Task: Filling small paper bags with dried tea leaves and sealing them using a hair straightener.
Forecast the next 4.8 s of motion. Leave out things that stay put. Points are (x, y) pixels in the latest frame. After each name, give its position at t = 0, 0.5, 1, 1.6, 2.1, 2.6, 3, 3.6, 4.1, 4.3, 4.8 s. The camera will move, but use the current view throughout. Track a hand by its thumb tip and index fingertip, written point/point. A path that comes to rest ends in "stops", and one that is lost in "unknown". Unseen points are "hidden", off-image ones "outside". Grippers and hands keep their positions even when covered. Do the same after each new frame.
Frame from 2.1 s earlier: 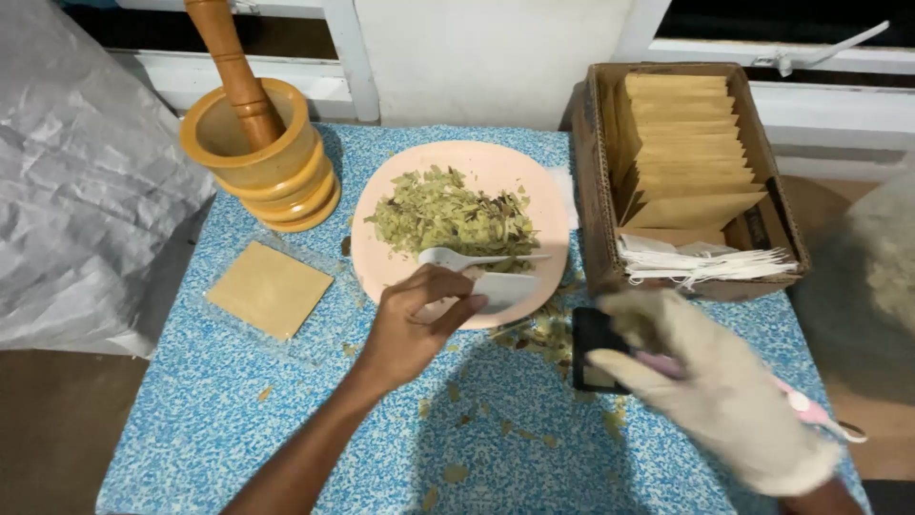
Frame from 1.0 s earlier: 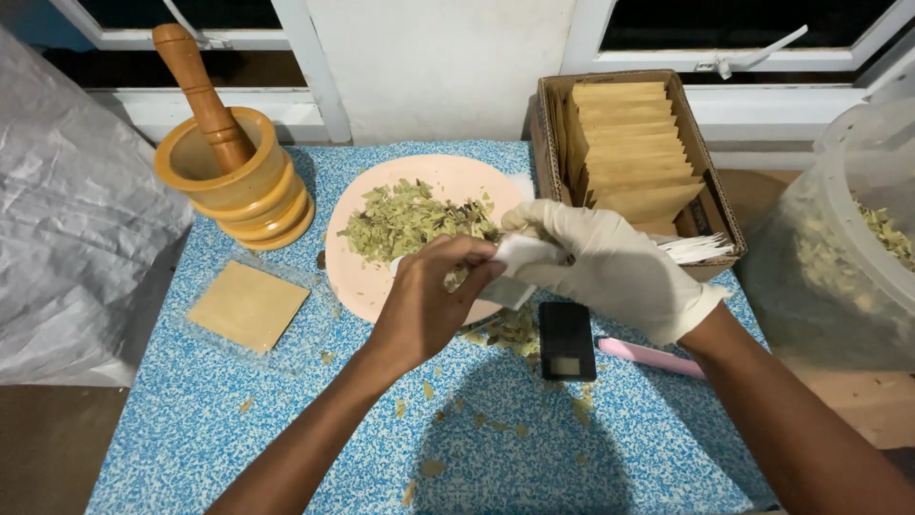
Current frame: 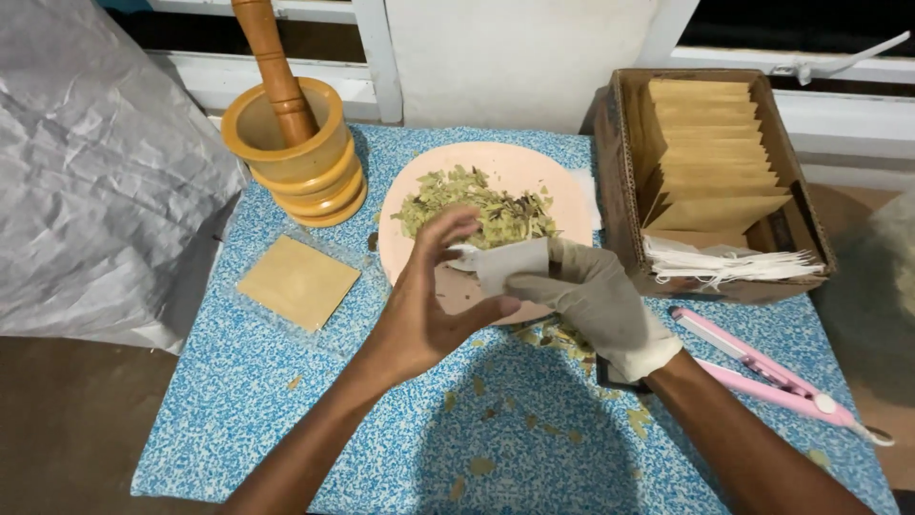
white filled tea bag: (512, 267) (485, 284) (460, 263) (410, 216) (407, 226) (415, 227) (408, 220) (406, 218) (406, 215) (402, 216) (455, 250)
brown paper envelope: (297, 283) (297, 283) (297, 283) (297, 283) (297, 283) (297, 283) (297, 283) (299, 275) (372, 315) (403, 333) (524, 330)
left hand: (515, 307)/(471, 208) (488, 307)/(492, 307) (453, 281)/(457, 286) (409, 231)/(415, 226) (411, 241)/(414, 244) (416, 241)/(421, 243) (408, 236)/(415, 231) (405, 234)/(411, 228) (403, 232)/(409, 229) (405, 229)/(405, 229) (466, 271)/(467, 256)
right hand: (501, 285)/(500, 266) (457, 303)/(450, 274) (477, 312)/(475, 274) (435, 292)/(430, 281) (459, 261)/(455, 258) (467, 270)/(462, 271) (467, 274)/(462, 278) (398, 272)/(395, 287) (384, 274)/(384, 292) (414, 324)/(413, 347) (528, 302)/(521, 281)

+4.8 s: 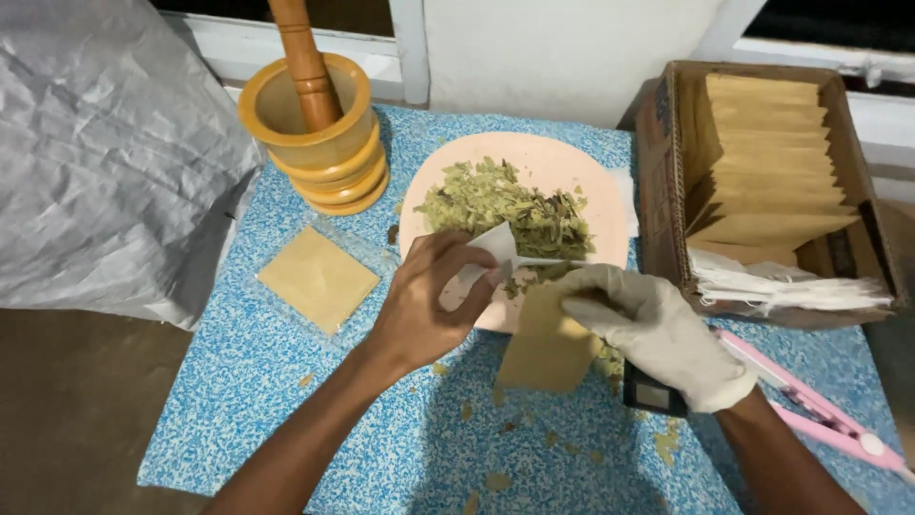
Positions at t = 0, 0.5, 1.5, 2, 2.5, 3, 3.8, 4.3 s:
white filled tea bag: (486, 255) (506, 278) (522, 291) (528, 290) (533, 299) (534, 303) (530, 300) (508, 276)
brown paper envelope: (549, 339) (548, 334) (547, 359) (540, 361) (539, 361) (536, 367) (532, 373) (555, 350)
left hand: (497, 279)/(499, 262) (508, 297)/(510, 293) (523, 311)/(522, 309) (525, 311)/(526, 309) (530, 317)/(529, 317) (533, 326)/(532, 322) (534, 323)/(530, 322) (528, 312)/(521, 306)
right hand: (562, 317)/(554, 292) (569, 314)/(574, 289) (565, 321)/(564, 291) (545, 323)/(542, 296) (561, 307)/(557, 327) (553, 320)/(538, 315) (550, 336)/(567, 316) (577, 338)/(599, 338)

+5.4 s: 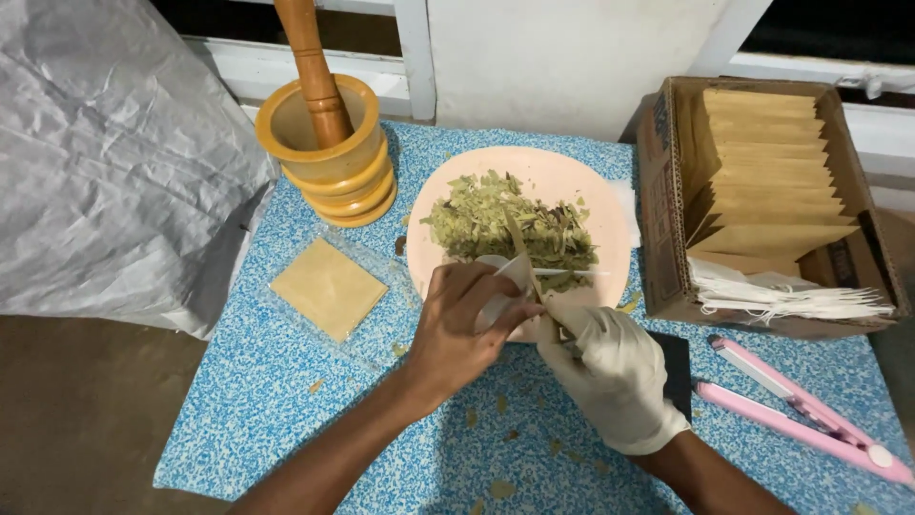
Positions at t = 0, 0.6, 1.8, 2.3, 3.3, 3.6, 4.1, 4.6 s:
white filled tea bag: (508, 283) (498, 302) (464, 245) (471, 270) (470, 249) (466, 260) (470, 276) (480, 248)
brown paper envelope: (528, 265) (521, 274) (574, 247) (557, 255) (552, 265) (553, 265) (564, 268) (552, 279)
left hand: (541, 309)/(537, 300) (516, 303)/(518, 301) (481, 257)/(465, 249) (492, 266)/(492, 272) (478, 261)/(489, 264) (479, 265)/(492, 268) (495, 278)/(502, 276) (481, 265)/(491, 267)
right hand: (550, 314)/(576, 341) (559, 310)/(554, 292) (648, 276)/(654, 256) (609, 278)/(620, 262) (604, 287)/(613, 258) (606, 296)/(619, 266) (612, 280)/(605, 264) (602, 293)/(591, 288)

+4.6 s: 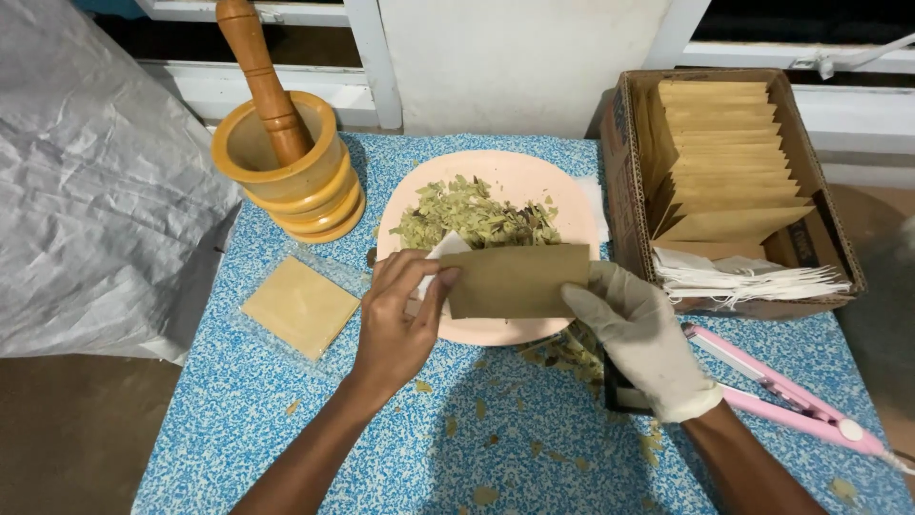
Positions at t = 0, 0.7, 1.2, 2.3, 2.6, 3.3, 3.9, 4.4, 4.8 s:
white filled tea bag: (443, 256) (450, 258) (451, 258) (451, 261) (449, 260) (424, 250) (497, 275) stops
brown paper envelope: (516, 282) (522, 291) (517, 291) (520, 296) (521, 291) (507, 291) (488, 319) (485, 321) (480, 319)
left hand: (445, 273)/(455, 275) (452, 273)/(464, 273) (452, 271)/(464, 272) (451, 274)/(460, 275) (449, 273)/(460, 274) (427, 263)/(432, 260) (522, 373)/(500, 288) (525, 376)/(497, 285) (521, 359)/(494, 285)
right hand: (566, 292)/(555, 288) (556, 295)/(551, 273) (551, 303)/(545, 287) (569, 307)/(557, 285) (567, 313)/(551, 284) (602, 319)/(542, 258) (542, 400)/(501, 362) (535, 391)/(503, 324) (529, 351)/(508, 318)

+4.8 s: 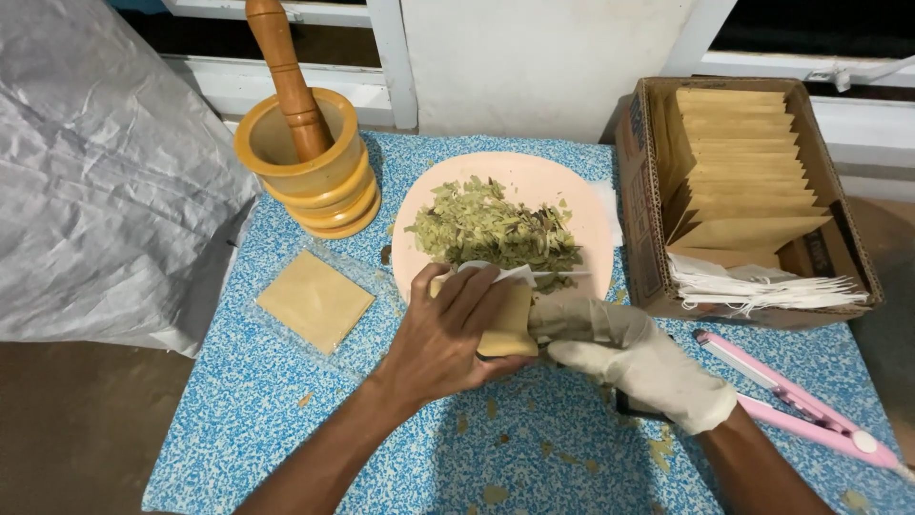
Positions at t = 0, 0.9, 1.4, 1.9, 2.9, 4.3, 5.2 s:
white filled tea bag: (512, 276) (514, 279) (515, 280) (520, 287) (588, 268) (562, 290) (556, 294)
brown paper envelope: (496, 318) (498, 318) (497, 320) (501, 327) (493, 307) stops
left hand: (535, 358)/(511, 284) (534, 353)/(511, 287) (533, 354)/(509, 290) (540, 363)/(518, 300) (533, 342)/(493, 278) (532, 332)/(480, 266) (530, 336)/(485, 265)
right hand: (546, 351)/(524, 318) (552, 363)/(527, 343) (551, 346)/(533, 327) (564, 307)/(562, 286) (579, 291)/(587, 269) (550, 313)/(559, 284) (539, 323)/(547, 305)

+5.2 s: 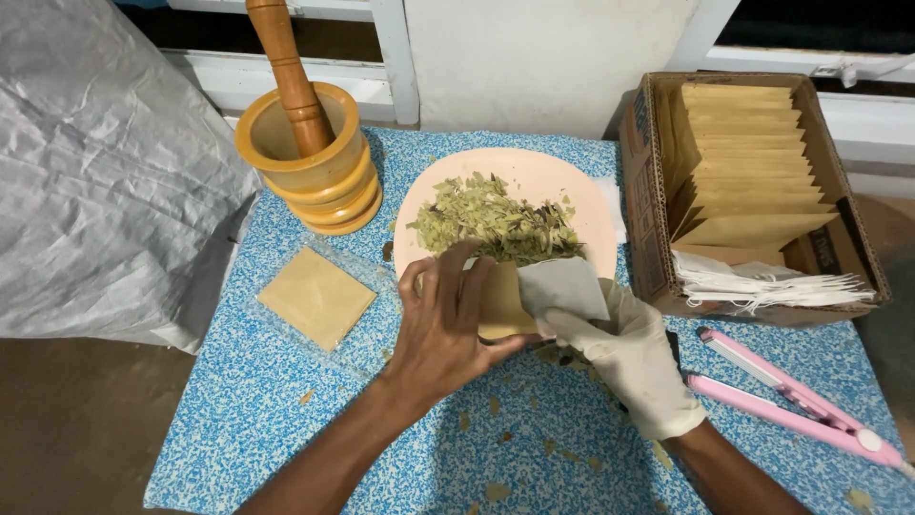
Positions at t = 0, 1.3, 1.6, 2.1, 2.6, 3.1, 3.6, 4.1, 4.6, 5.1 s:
white filled tea bag: (560, 292) (565, 320) (563, 322) (561, 325) (561, 326) (566, 317) (562, 320) (558, 320) stops
brown paper envelope: (493, 299) (504, 315) (505, 315) (506, 317) (506, 316) (504, 313) (507, 313) (509, 314) (508, 310) (514, 317)
left hand: (533, 334)/(489, 262) (538, 359)/(514, 277) (538, 361)/(513, 276) (539, 364)/(515, 277) (544, 363)/(515, 278) (539, 359)/(512, 276) (539, 358)/(515, 276) (541, 359)/(519, 275) (540, 355)/(513, 270) (543, 363)/(519, 279)
right hand: (543, 321)/(551, 303) (551, 308)/(557, 283) (551, 311)/(557, 285) (554, 309)/(547, 294) (557, 314)/(550, 298) (560, 316)/(560, 279) (555, 311)/(562, 282) (544, 319)/(552, 291) (548, 312)/(557, 289) (550, 317)/(552, 297)

